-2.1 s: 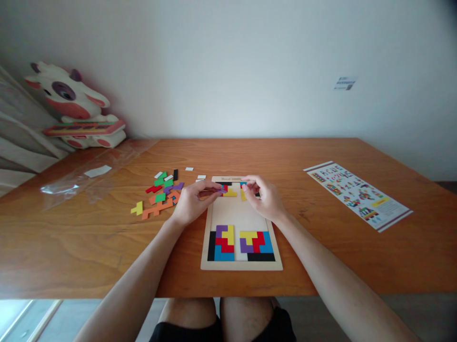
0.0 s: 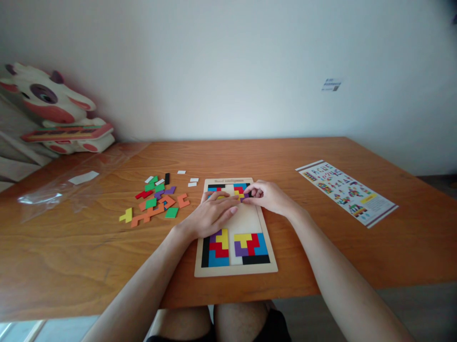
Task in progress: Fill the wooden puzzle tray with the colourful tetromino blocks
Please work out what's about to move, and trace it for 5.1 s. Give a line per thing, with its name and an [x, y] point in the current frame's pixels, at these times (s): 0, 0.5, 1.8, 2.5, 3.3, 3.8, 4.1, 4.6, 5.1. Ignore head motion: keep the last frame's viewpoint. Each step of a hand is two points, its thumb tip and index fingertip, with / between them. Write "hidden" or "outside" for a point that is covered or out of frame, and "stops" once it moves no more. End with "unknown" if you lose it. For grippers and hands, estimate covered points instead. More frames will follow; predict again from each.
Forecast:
purple puzzle block: [171, 190] [171, 190] hidden [179, 186] [211, 176] [214, 182] [222, 188] [225, 187] [250, 171]
left hand: [236, 211]/[244, 204] [180, 186]/[177, 180] [186, 187]/[188, 185] [186, 187]/[188, 186] [216, 179]/[217, 175] [217, 184]/[217, 181] [219, 191]/[224, 188] [224, 190]/[218, 181] [221, 194]/[225, 194]
right hand: [244, 201]/[244, 195] [245, 189]/[245, 189] [251, 183]/[250, 185] [250, 183]/[251, 187] [258, 163]/[256, 172] [230, 176]/[229, 180] [224, 182]/[223, 184] [227, 183]/[224, 181] [250, 169]/[248, 166]

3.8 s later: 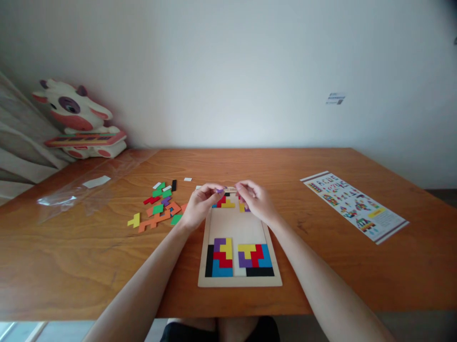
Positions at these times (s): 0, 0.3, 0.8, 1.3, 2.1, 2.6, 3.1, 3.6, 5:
purple puzzle block: [220, 192] [227, 198] [230, 197] [254, 181] [231, 197] stops
left hand: [223, 193]/[223, 191] [224, 200]/[229, 197] [229, 200]/[224, 190] [226, 203]/[230, 203] [221, 200]/[217, 193] [221, 200]/[217, 194] [214, 199]/[218, 195] [208, 189]/[208, 186] [135, 177]/[134, 174]
right hand: [236, 186]/[234, 190] [230, 192]/[229, 193] [232, 193]/[229, 191] [255, 179]/[253, 176] [231, 195]/[228, 195] [229, 203]/[230, 196] [227, 202]/[226, 198] [256, 181]/[254, 182] [269, 184]/[265, 181]

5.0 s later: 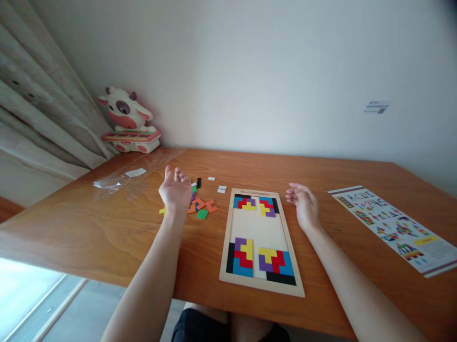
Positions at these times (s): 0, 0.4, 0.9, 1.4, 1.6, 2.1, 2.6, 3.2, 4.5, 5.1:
blue puzzle block: hidden hidden hidden hidden hidden [190, 209] [190, 209] [192, 209] [214, 192] [252, 198]
left hand: [172, 170]/[171, 167] [189, 171]/[187, 171] [197, 195]/[193, 196] [182, 185]/[183, 182] [174, 190]/[174, 191] [192, 217]/[194, 197] [185, 204]/[187, 200] [194, 213]/[198, 208] [214, 199]/[210, 192] [248, 202]/[247, 199]
right hand: [295, 191]/[290, 187] [300, 203]/[298, 203] [299, 202]/[296, 201] [297, 194]/[302, 187] [297, 192]/[305, 187] [295, 194]/[303, 187] [295, 193]/[301, 186] [295, 193]/[301, 186] [294, 192]/[299, 186] [276, 195]/[276, 185]

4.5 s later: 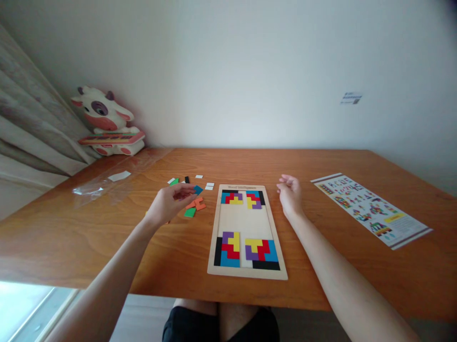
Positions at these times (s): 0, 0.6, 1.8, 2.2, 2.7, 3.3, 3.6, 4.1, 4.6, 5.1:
blue puzzle block: [198, 190] [236, 193] [259, 185] [243, 223] [245, 256] [246, 260] stops
left hand: [199, 197]/[196, 190] [232, 197]/[232, 194] [220, 184]/[221, 188] [237, 211]/[237, 210] [240, 224]/[240, 222] [240, 224]/[240, 223] [241, 224]/[240, 224] [240, 224]/[237, 224] [241, 223]/[233, 225] [240, 221]/[232, 225]
right hand: [278, 184]/[282, 177] [260, 188]/[260, 178] [257, 185]/[258, 177] [241, 222]/[243, 214] [241, 253]/[240, 246] [240, 254]/[240, 247] [240, 253]/[239, 247] [242, 239]/[243, 235] [239, 243]/[244, 242] [235, 240]/[244, 242]

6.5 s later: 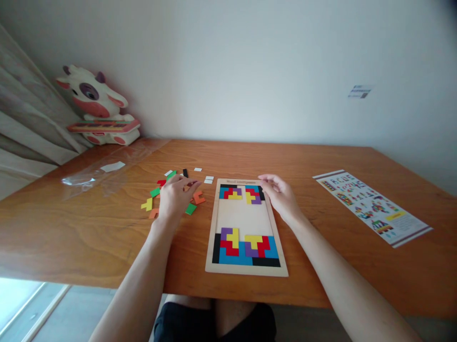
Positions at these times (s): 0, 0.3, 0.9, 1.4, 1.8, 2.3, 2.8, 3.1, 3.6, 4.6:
purple puzzle block: hidden hidden [235, 199] [255, 183] [244, 184] [240, 188] [238, 189] [239, 189] stops
left hand: [198, 181]/[197, 181] [232, 200]/[233, 198] [236, 204]/[232, 198] [234, 204]/[236, 202] [236, 207]/[238, 199] [234, 207]/[237, 199] [234, 208]/[237, 198] [234, 208]/[237, 199] [233, 207]/[237, 198] [193, 177]/[192, 171]
right hand: [259, 180]/[258, 178] [247, 189]/[245, 188] [238, 201]/[240, 202] [253, 185]/[255, 185] [249, 185]/[244, 185] [245, 186]/[239, 187] [242, 192]/[237, 194] [242, 192]/[235, 193] [245, 194]/[245, 183] [255, 181]/[254, 177]

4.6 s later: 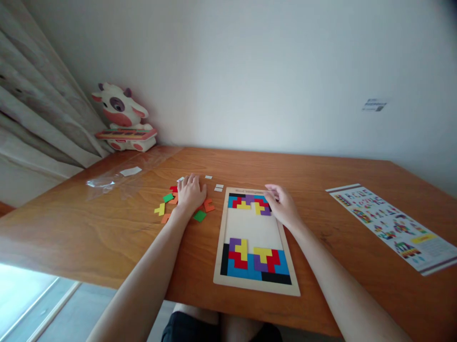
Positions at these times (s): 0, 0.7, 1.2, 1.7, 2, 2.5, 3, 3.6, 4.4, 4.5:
black straight puzzle block: hidden [208, 189] [217, 187] [248, 207] [255, 210] stops
left hand: [204, 185]/[203, 179] [208, 191]/[210, 188] [216, 190]/[217, 184] [248, 207]/[242, 195] [245, 205]/[241, 203] [247, 207]/[242, 206] [243, 201]/[240, 197] [245, 209]/[244, 204] [213, 196]/[200, 197] [214, 195]/[201, 196]
right hand: [265, 192]/[264, 187] [269, 190]/[269, 186] [272, 186]/[272, 184] [245, 218]/[242, 194] [251, 222]/[251, 202] [251, 220]/[251, 201] [256, 203]/[258, 193] [265, 191]/[268, 191] [271, 188]/[271, 190] [271, 188]/[271, 190]

